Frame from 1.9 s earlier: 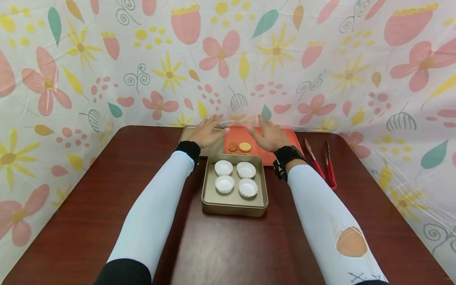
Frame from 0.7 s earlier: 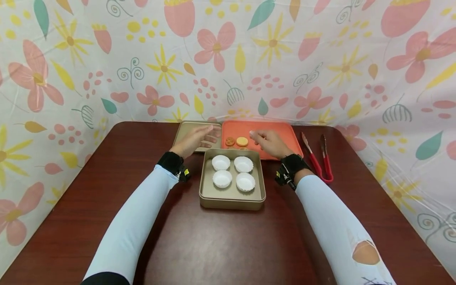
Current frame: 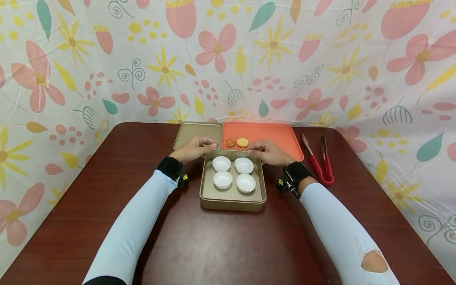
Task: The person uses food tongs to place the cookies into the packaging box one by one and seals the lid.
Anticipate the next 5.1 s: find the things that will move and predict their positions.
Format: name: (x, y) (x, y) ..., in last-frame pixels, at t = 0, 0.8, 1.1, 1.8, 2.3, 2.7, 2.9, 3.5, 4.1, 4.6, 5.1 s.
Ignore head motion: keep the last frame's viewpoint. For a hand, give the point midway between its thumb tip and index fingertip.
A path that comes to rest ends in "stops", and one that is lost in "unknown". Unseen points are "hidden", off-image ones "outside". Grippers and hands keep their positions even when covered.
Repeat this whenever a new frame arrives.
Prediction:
gold square tin box with paper cups: (233, 180) (233, 180) (233, 181) (233, 185) (232, 189) (233, 194) (233, 197) (233, 199) stops
left hand: (224, 146) (222, 150) (222, 151) (220, 155) (221, 158) (220, 162) (220, 165) (220, 167) (214, 174) stops
right hand: (253, 151) (255, 153) (255, 153) (254, 157) (254, 161) (255, 164) (255, 167) (255, 169) (255, 170) (259, 156) (284, 140)

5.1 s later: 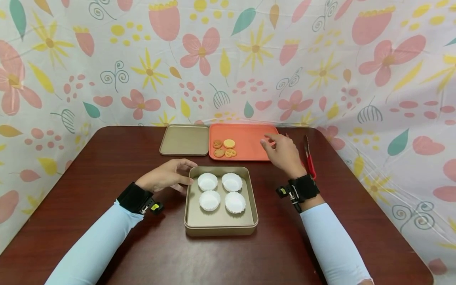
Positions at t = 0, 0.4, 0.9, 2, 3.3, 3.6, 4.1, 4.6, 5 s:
red-handled metal food tongs: (305, 158) (305, 158) (303, 157) (301, 156) (306, 145) (304, 143) (301, 140) (290, 139) (278, 140)
right hand: (269, 139) (298, 138) (306, 152) (307, 169) (313, 151) (310, 150) (306, 145) (298, 144) (287, 146)

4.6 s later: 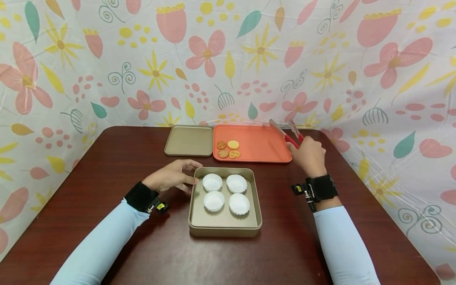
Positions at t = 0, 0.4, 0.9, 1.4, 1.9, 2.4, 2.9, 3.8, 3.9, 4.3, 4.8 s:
red-handled metal food tongs: (294, 140) (283, 141) (272, 144) (261, 148) (256, 152) stops
right hand: (303, 146) (291, 148) (280, 152) (270, 155) (266, 159) (265, 161) (265, 160) (264, 161) (264, 161) (264, 161) (266, 158)

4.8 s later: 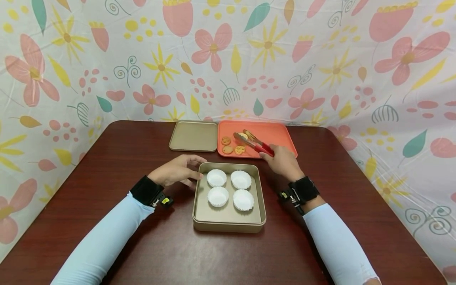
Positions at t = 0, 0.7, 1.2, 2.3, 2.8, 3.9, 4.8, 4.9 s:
red-handled metal food tongs: (261, 147) (270, 135) (269, 136) (256, 155) (254, 164) (243, 175) stops
round yellow cookie: (243, 136) (248, 120) (243, 120) (221, 141) (219, 154) (216, 172) (217, 180) (217, 180)
right hand: (272, 155) (281, 142) (280, 139) (268, 164) (271, 175) (259, 184) (254, 181) (256, 182)

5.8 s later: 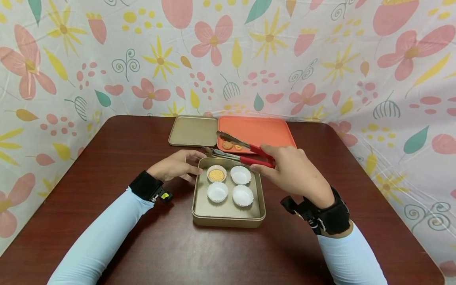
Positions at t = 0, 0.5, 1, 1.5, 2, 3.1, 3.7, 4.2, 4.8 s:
red-handled metal food tongs: (249, 155) (257, 142) (261, 139) (260, 146) (261, 148) stops
right hand: (262, 165) (272, 155) (276, 150) (272, 154) stops

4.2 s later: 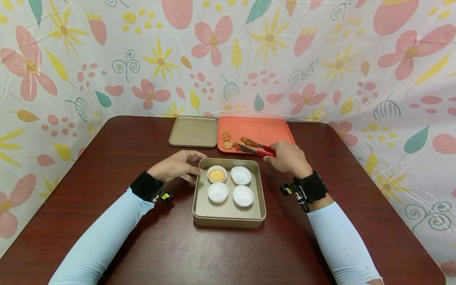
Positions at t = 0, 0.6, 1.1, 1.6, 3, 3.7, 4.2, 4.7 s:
red-handled metal food tongs: (263, 150) (263, 150) (265, 147) (270, 142) (271, 153) (270, 163) (272, 168) (271, 170)
golden pretzel-shaped cookie: (242, 144) (241, 144) (243, 141) (245, 133) (236, 144) (235, 160) (238, 167) (239, 170)
right hand: (274, 155) (273, 155) (276, 154) (280, 148) (286, 162) (284, 170) stops

